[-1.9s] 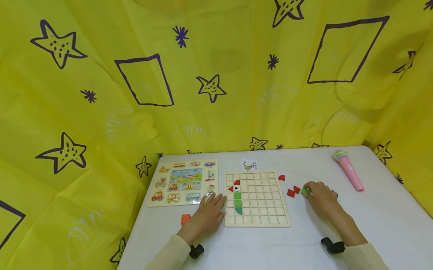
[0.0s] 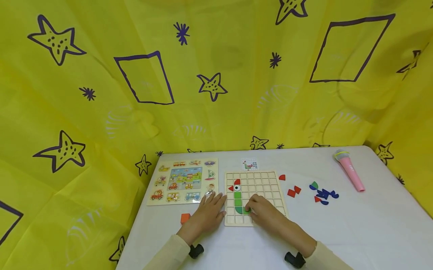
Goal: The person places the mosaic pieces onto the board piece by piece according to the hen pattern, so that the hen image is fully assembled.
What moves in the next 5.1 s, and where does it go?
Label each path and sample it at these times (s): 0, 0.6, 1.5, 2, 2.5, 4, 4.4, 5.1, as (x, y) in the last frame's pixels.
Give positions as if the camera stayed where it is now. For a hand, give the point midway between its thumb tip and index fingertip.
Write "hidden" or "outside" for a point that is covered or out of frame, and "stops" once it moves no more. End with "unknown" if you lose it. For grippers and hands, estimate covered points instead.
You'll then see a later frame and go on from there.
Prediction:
dark green quarter-circle tile: (315, 184) (313, 183) (310, 181) (302, 180) (283, 189) (254, 211) stops
blue semicircle tile: (312, 187) (309, 186) (305, 185) (297, 185) stops
right hand: (251, 214) (300, 183) (313, 183) (304, 182) (284, 193) (258, 213) stops

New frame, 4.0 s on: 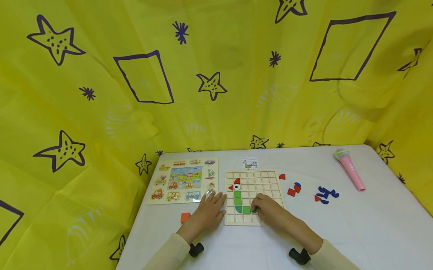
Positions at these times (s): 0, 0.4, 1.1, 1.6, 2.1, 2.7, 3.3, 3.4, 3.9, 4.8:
red quarter-circle tile: (297, 189) (297, 189) (297, 189) (298, 190) (299, 190) (302, 192) (273, 193) (264, 194) (246, 201) (245, 200)
right hand: (258, 212) (257, 212) (259, 211) (287, 190) (302, 193) (304, 195) (274, 195) (266, 197) (249, 205) (247, 204)

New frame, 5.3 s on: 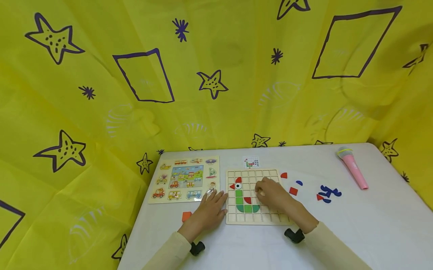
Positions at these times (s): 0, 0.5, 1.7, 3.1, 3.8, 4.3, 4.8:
red square tile: (293, 191) (294, 191) (267, 196) (255, 200) stops
right hand: (260, 196) (295, 191) (268, 198) (259, 202) (287, 175) (288, 182) (293, 183)

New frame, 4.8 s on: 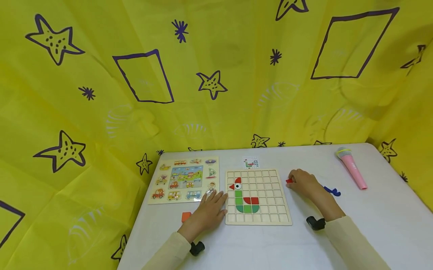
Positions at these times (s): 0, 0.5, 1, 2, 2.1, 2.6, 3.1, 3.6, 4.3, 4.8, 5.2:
red quarter-circle tile: (290, 181) (289, 183) (286, 188) (262, 201) stops
red triangle tile: (319, 198) (319, 198) (319, 198) (319, 198) (319, 198) (319, 198) hidden hidden (306, 198) (306, 199) (301, 202)
right hand: (292, 184) (291, 186) (287, 192) (267, 204) (268, 204) (268, 203) (297, 194) (320, 197) (307, 197) (309, 201) (304, 203)

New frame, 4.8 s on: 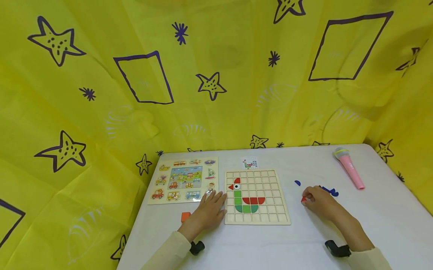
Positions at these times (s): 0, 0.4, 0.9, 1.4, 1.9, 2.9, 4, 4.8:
red triangle tile: (304, 199) (299, 201) (272, 207) (250, 217) (248, 218) stops
right hand: (307, 201) (303, 203) (275, 209) (253, 220) (251, 220) (250, 219) (250, 218) (293, 179)

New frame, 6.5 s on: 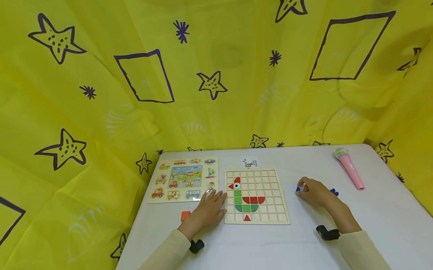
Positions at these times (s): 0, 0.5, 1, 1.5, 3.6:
blue semicircle tile: (298, 189) (294, 190) (270, 190) (262, 191) (260, 193)
right hand: (302, 190) (296, 193) (272, 193) (264, 194) (325, 189)

